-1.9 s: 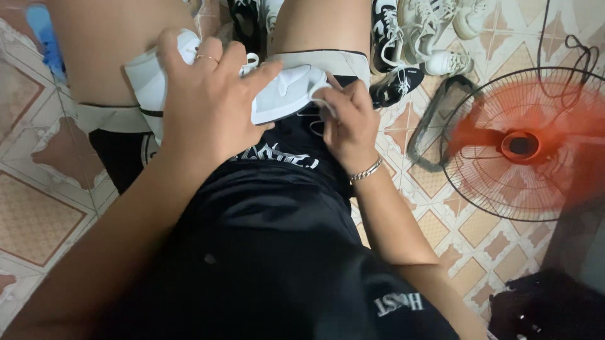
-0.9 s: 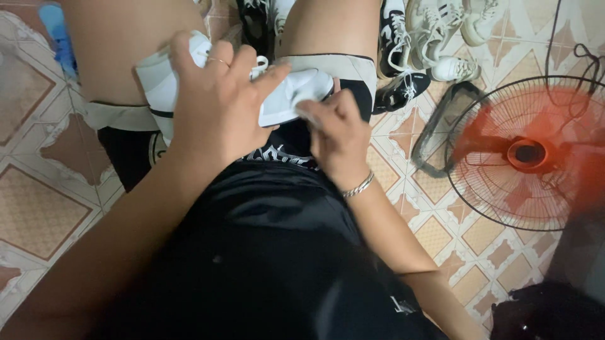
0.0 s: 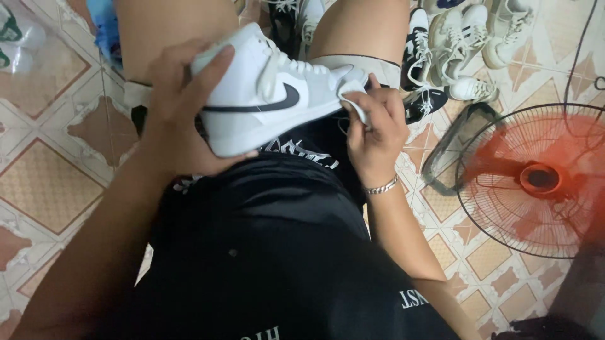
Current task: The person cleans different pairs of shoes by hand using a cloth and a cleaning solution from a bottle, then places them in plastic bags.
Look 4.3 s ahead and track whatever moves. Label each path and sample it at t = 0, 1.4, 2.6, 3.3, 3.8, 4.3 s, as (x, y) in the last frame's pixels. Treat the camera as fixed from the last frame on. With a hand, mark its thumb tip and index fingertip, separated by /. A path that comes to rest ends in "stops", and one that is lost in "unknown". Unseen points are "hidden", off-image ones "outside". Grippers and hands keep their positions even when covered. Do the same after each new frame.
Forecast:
white and grey high-top sneaker with black swoosh: (269, 96) (420, 128) (434, 130) (430, 110) (321, 163) (224, 75)
small white cleaning cloth: (354, 97) (413, 182) (422, 195) (379, 196) (411, 95) (346, 29)
left hand: (255, 149)/(230, 56) (425, 158)/(443, 154) (445, 177)/(475, 176) (445, 169)/(467, 152) (305, 266)/(327, 177) (246, 175)/(242, 166)
right hand: (348, 100)/(348, 91) (418, 182)/(428, 180) (438, 194)/(441, 186) (413, 197)/(412, 191) (411, 87)/(436, 71) (409, 86)/(425, 71)

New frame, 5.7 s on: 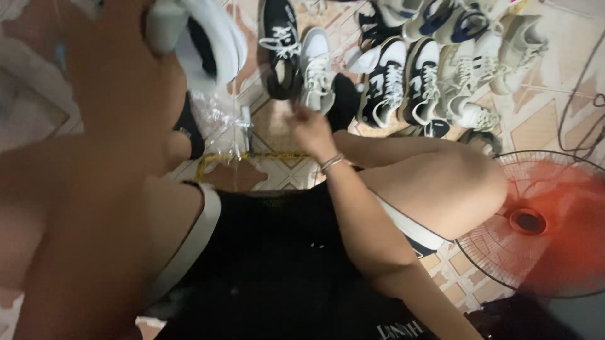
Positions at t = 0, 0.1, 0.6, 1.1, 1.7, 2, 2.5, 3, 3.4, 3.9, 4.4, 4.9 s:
white and grey high-top sneaker with black swoosh: (203, 42) (203, 49) (256, 87) (285, 90) (299, 73) (314, 72) (325, 112) (325, 112) (325, 112) (325, 112) (325, 112) (318, 83)
clear plastic bag: hidden hidden hidden outside outside outside outside outside (326, 62) (346, 48) outside outside
left hand: (175, 70)/(167, 39) (178, 64)/(168, 39) (251, 108)/(254, 86) (267, 119)/(281, 96) (282, 119)/(289, 90) (317, 103)/(326, 71) (376, 177)/(394, 76) (328, 48)/(295, 43) outside/(273, 22) (292, 14)/(301, 28) outside outside
right hand: (289, 116)/(296, 103) (272, 131)/(279, 116) (298, 88)/(303, 80) outside outside outside (395, 122)/(450, 45) (383, 39)/outside (399, 22)/outside outside/(476, 2) (370, 58)/(405, 54) (283, 107)/(312, 100)

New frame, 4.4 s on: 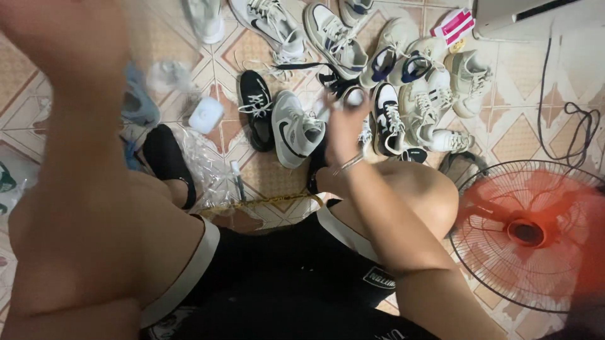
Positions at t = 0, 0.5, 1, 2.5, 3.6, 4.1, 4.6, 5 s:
white and grey high-top sneaker with black swoosh: (296, 129) (296, 121) (401, 93) (266, 255) (245, 246) (210, 253) (220, 222) (217, 226)
clear plastic bag: (151, 47) outside (149, 1) outside (252, 288) (240, 279) (242, 245) (241, 245)
left hand: outside outside (115, 10)/outside outside (247, 332)/(290, 296) (217, 282)/(240, 237) (219, 276)/(232, 223) (221, 263)/(244, 221)
right hand: (329, 93)/(361, 85) (274, 148)/(298, 138) (396, 115)/(456, 88) (320, 221)/(303, 200) (268, 226)/(264, 204) (323, 176)/(315, 180) (289, 157)/(298, 153) (288, 150)/(306, 144)

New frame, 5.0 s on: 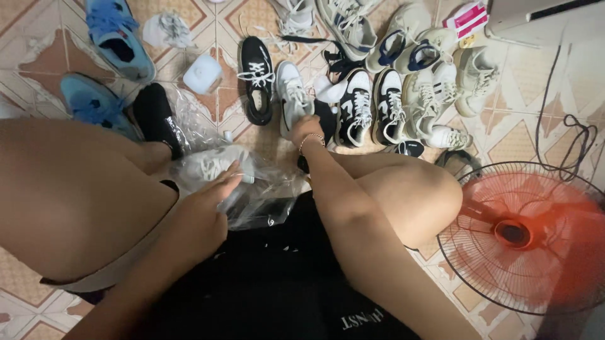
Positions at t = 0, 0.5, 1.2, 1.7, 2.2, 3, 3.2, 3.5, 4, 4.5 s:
white and grey high-top sneaker with black swoosh: (216, 168) (245, 185) hidden hidden hidden hidden hidden hidden hidden hidden
white and grey high-top sneaker with black swoosh: (293, 98) (363, 91) (278, 207) (273, 198) (259, 261) (279, 216) (281, 205) (269, 233) (279, 202) (279, 211)
clear plastic bag: (241, 189) (270, 242) outside stops
left hand: (214, 212)/(243, 172) (224, 270)/(268, 260) (233, 251)/(217, 220) (207, 251)/(197, 255) outside (236, 220)/(235, 214) (212, 238)/(207, 241) (272, 274)/(283, 269) (277, 209)/(299, 201) (288, 215)/(283, 205)
right hand: (290, 122)/(308, 119) (390, 139)/(409, 149) (326, 231)/(330, 215) (343, 214)/(349, 215) outside/(385, 316) (323, 201)/(332, 188) (363, 205)/(368, 201) (345, 280)/(336, 268) (318, 185)/(317, 171) (302, 218)/(307, 179)

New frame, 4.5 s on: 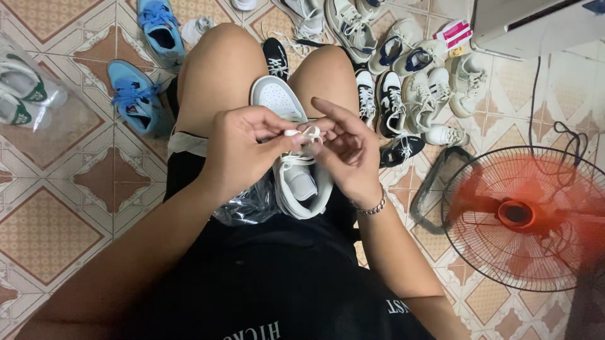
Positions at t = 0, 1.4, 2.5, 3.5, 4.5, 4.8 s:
white and grey high-top sneaker with black swoosh: (292, 146) (289, 136) (343, 191) (289, 132) (282, 184) (271, 185)
clear plastic bag: (246, 203) (244, 186) (237, 164) (271, 149) (293, 200) (287, 199)
left hand: (301, 136)/(297, 129) (254, 214)/(244, 163) (225, 154)/(261, 136) (320, 235)/(366, 173) (240, 184)/(305, 116) (236, 192)/(303, 137)
right hand: (312, 144)/(316, 111) (298, 224)/(318, 191) (411, 210)/(390, 178) (384, 180)/(363, 139) (324, 228)/(344, 227) (309, 234)/(340, 211)

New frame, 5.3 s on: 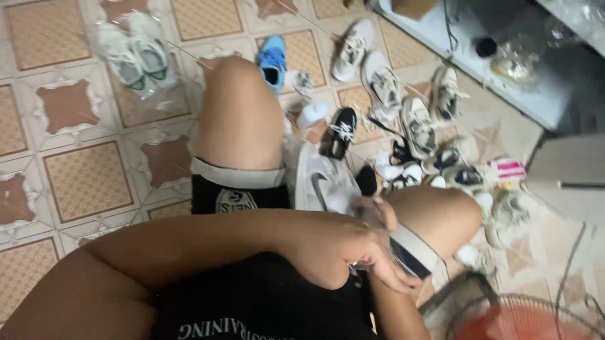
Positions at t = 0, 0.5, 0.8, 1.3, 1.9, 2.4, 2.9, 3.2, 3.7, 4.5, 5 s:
white and grey high-top sneaker with black swoosh: hidden hidden (325, 143) outside hidden hidden hidden hidden hidden hidden hidden
white and grey high-top sneaker with black swoosh: (323, 189) (316, 177) (344, 160) outside hidden hidden hidden hidden hidden hidden hidden
clear plastic bag: (331, 198) (329, 198) (348, 184) outside hidden hidden hidden hidden hidden hidden hidden
white low-top sneaker with black swoosh: (353, 49) (353, 49) (353, 49) (353, 49) (353, 49) (358, 61) (361, 68) (354, 68) stops
white low-top sneaker with black swoosh and loose laces: (382, 85) (382, 85) (382, 85) (382, 85) (382, 85) (382, 85) (382, 85) (382, 85) (385, 90) (393, 87) (394, 88)
left hand: (332, 271)/(420, 304) (319, 261)/(351, 165) (336, 189)/(343, 177) (262, 16)/(265, 5) (330, 83)/(340, 69) (351, 86)/(347, 82) (359, 90)/(355, 87) (362, 112)/(365, 96) (394, 110)/(393, 105) (397, 93)/(394, 91) (396, 99)/(392, 94)
right hand: (337, 218)/(358, 192) (351, 219)/(351, 217) (367, 206)/(372, 199) (428, 126)/(436, 122) (397, 121)/(402, 108) (402, 129)/(406, 116) (397, 144)/(395, 135) (401, 138)/(398, 129) stops

